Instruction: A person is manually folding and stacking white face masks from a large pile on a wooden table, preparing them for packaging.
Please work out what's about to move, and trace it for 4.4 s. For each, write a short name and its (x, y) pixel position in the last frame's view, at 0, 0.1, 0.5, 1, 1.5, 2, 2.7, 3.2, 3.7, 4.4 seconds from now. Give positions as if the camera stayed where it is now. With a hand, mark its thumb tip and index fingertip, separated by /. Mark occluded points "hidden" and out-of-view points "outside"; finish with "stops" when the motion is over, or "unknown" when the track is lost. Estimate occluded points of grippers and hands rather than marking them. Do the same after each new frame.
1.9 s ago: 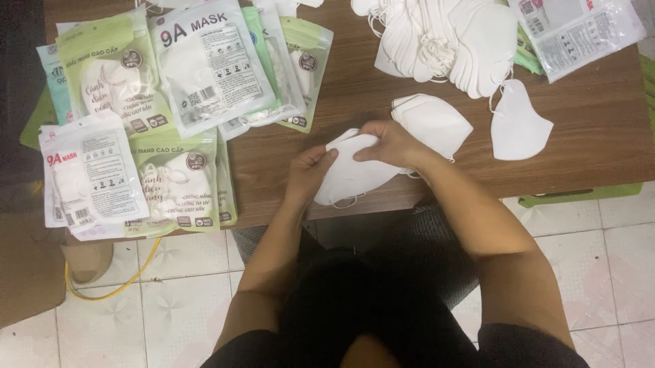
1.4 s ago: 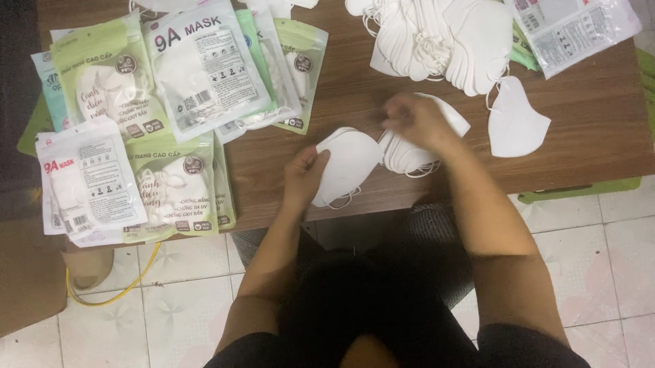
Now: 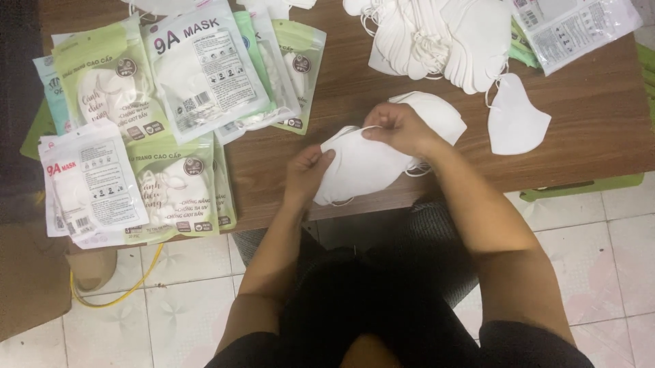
white face mask: (364, 164) (360, 165) (350, 168) (345, 170) (342, 167) hidden hidden hidden hidden hidden
white face mask: (434, 119) (434, 119) (434, 119) (434, 119) (411, 148) (359, 167) (350, 169) (349, 170) hidden hidden
white face mask: hidden hidden hidden hidden hidden (423, 122) (423, 122) (420, 127) (376, 159) (330, 199)
left hand: (330, 152)/(331, 149) (330, 153)/(332, 150) (329, 153)/(331, 152) (324, 155)/(326, 153) (319, 152)/(321, 149) (328, 153)/(330, 150) (328, 153)/(320, 138) (330, 159)/(331, 147) (327, 149)/(329, 147) (335, 148)/(335, 151)
right hand: (366, 137)/(367, 130) (363, 139)/(363, 133) (373, 134)/(369, 121) (425, 121)/(430, 99) (412, 126)/(414, 113) (358, 144)/(361, 135) (413, 121)/(416, 91) (426, 103)/(428, 90) (385, 129)/(385, 118) (408, 121)/(422, 82)

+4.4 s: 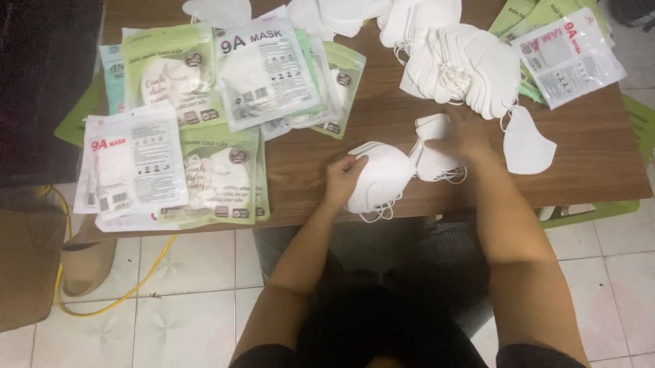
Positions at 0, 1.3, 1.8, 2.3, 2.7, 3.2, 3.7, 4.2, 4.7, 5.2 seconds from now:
stack of white face masks: (379, 177) (377, 175) (380, 175) (379, 176) (380, 174) (380, 177) (378, 183) (377, 182) (377, 178) (361, 176)
white face mask: (381, 178) (390, 199) (397, 199) (394, 200) (394, 197) (398, 199) (394, 198) (391, 188) (389, 181) hidden
white face mask: (437, 143) (437, 143) (437, 143) (437, 143) (437, 143) (437, 143) (437, 143) (437, 143) (444, 150) (387, 181)
right hand: (429, 143)/(442, 112) (434, 150)/(464, 123) (432, 149)/(465, 123) (434, 148)/(466, 122) (433, 148)/(466, 122) (432, 150)/(466, 123) (434, 144)/(463, 123) (451, 143)/(465, 130) (472, 136)/(472, 136) (409, 156)/(410, 149)

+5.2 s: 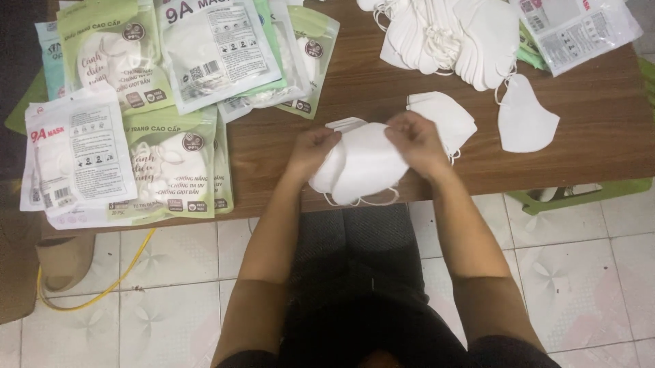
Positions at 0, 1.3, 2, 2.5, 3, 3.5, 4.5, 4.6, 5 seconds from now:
stack of white face masks: (338, 158) (352, 152) stops
white face mask: (368, 162) (354, 153) (354, 154) (347, 152) hidden hidden hidden hidden hidden
white face mask: (444, 120) (444, 120) (429, 121) (407, 143) (355, 157) (348, 156) stops
white face mask: hidden hidden hidden hidden (432, 120) (432, 120) (432, 120) (432, 120) (419, 127)
right hand: (387, 132)/(389, 124) (422, 125)/(455, 89) (431, 123)/(439, 106) (427, 111)/(435, 98) (370, 129)/(369, 124) (366, 127)/(364, 119) (424, 125)/(447, 96) (426, 124)/(449, 98) (439, 117)/(454, 103)

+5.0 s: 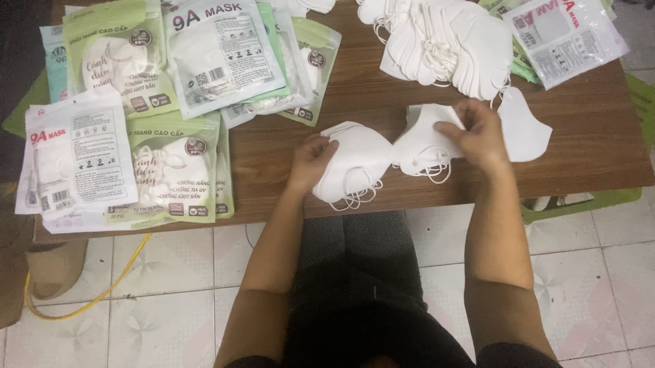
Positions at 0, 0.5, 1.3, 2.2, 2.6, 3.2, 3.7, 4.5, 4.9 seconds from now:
stack of white face masks: (352, 160) (349, 164) (349, 163) (354, 160) (356, 167) (358, 187) (363, 165) (363, 162) (364, 154)
white face mask: (428, 137) (363, 162) (351, 162) (358, 160) hidden hidden hidden hidden hidden
white face mask: hidden (437, 131) (437, 131) (437, 131) (459, 131) (364, 188) (368, 167) (368, 163) (369, 153)
left hand: (334, 139)/(333, 140) (334, 140)/(334, 141) (339, 142)/(339, 142) (338, 140)/(334, 140) (342, 155)/(339, 153) (341, 167)/(338, 165) (339, 148)/(330, 140) (354, 155)/(355, 142) (356, 146)/(360, 136)
right hand: (439, 129)/(453, 116) (367, 150)/(374, 135) (352, 152)/(357, 130) (430, 136)/(459, 104) (481, 126)/(489, 117) (376, 167)/(378, 159) (426, 141)/(451, 114) (444, 126)/(455, 106) (444, 123)/(459, 110)

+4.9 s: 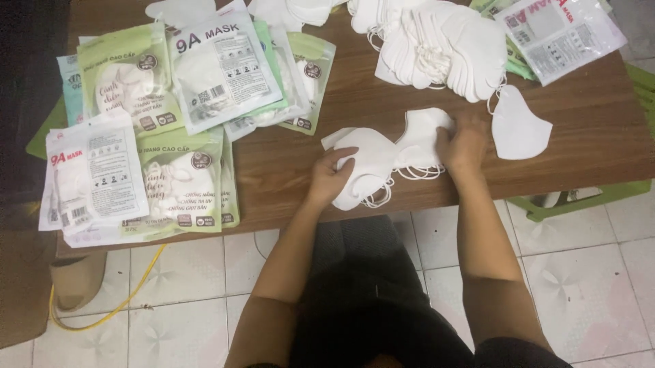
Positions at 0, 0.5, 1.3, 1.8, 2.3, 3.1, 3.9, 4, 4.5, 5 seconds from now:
stack of white face masks: (361, 167) (372, 136) (361, 144) (366, 142) (367, 136) (364, 148) (359, 186) (358, 187) (358, 184) (355, 183)
white face mask: (363, 167) (371, 130) (356, 134) (360, 132) (361, 126) (364, 148) (360, 188) (359, 189) (359, 186) (356, 185)
white face mask: (423, 138) (423, 138) (423, 138) (423, 138) (423, 138) (423, 138) (423, 138) (423, 138) (421, 155) (427, 165)
small bunch of white masks: (310, 9) (310, 9) (310, 9) (310, 9) (297, 10) (395, 83) stops
left hand: (353, 160)/(356, 150) (363, 132)/(367, 121) (362, 139)/(365, 123) (361, 134)/(365, 122) (359, 130)/(366, 120) (348, 145)/(349, 135) (346, 178)/(351, 169) (344, 178)/(350, 171) (340, 175)/(346, 168) (338, 175)/(342, 167)
right hand: (439, 132)/(452, 119) (367, 34)/(357, 20) outside (306, 49)/outside (334, 21)/(321, 8) (421, 142)/(426, 110) (413, 167)/(451, 131) (417, 162)/(453, 132) (429, 160)/(438, 143) (444, 148)/(446, 140)

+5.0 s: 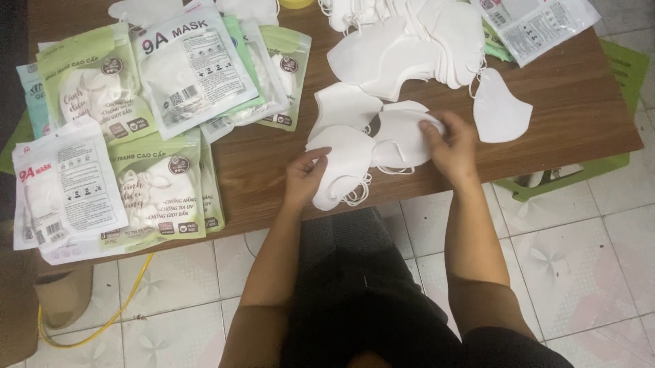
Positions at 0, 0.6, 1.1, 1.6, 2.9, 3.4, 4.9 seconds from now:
white face mask: (406, 138) (411, 145) (346, 176) (346, 176) hidden hidden hidden
white face mask: hidden hidden (409, 125) (409, 125) (345, 176) (342, 176) (348, 176)
right hand: (425, 124)/(427, 116) (450, 119)/(456, 115) (375, 143)/(379, 131) (408, 132)/(431, 105) (366, 150)/(367, 149) (360, 153)/(362, 150) (416, 130)/(430, 112)

